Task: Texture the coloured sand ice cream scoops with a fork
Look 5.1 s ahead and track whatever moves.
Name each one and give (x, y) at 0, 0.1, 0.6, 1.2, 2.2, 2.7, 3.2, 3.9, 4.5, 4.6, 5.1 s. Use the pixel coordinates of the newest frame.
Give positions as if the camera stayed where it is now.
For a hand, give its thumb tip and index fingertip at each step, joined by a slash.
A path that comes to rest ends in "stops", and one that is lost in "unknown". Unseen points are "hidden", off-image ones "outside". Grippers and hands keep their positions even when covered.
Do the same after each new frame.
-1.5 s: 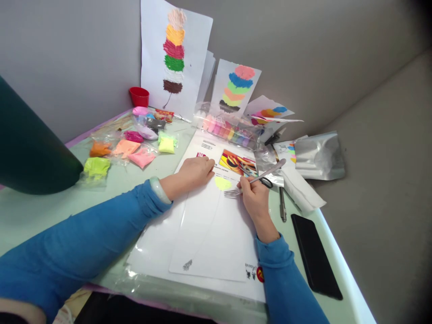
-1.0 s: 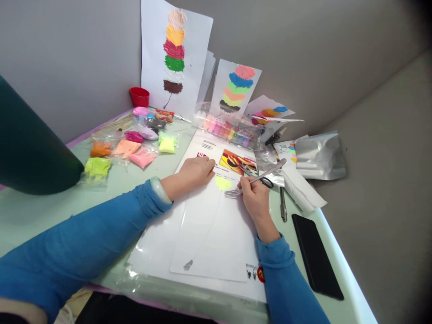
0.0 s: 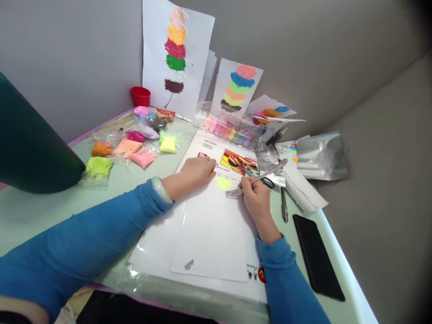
metal fork: (257, 179) (256, 179) (256, 179) (256, 179) (261, 179) (259, 179) (262, 178) (261, 177) (264, 178) (266, 178) (261, 179)
right hand: (244, 178)/(239, 187) (244, 178)/(239, 187) (243, 177)/(238, 187) (244, 178)/(238, 187) (252, 177)/(243, 185) (248, 177)/(241, 185) (251, 177)/(244, 184) (244, 178)/(244, 185) (249, 175)/(244, 183) (250, 173)/(246, 182) (243, 177)/(241, 182)

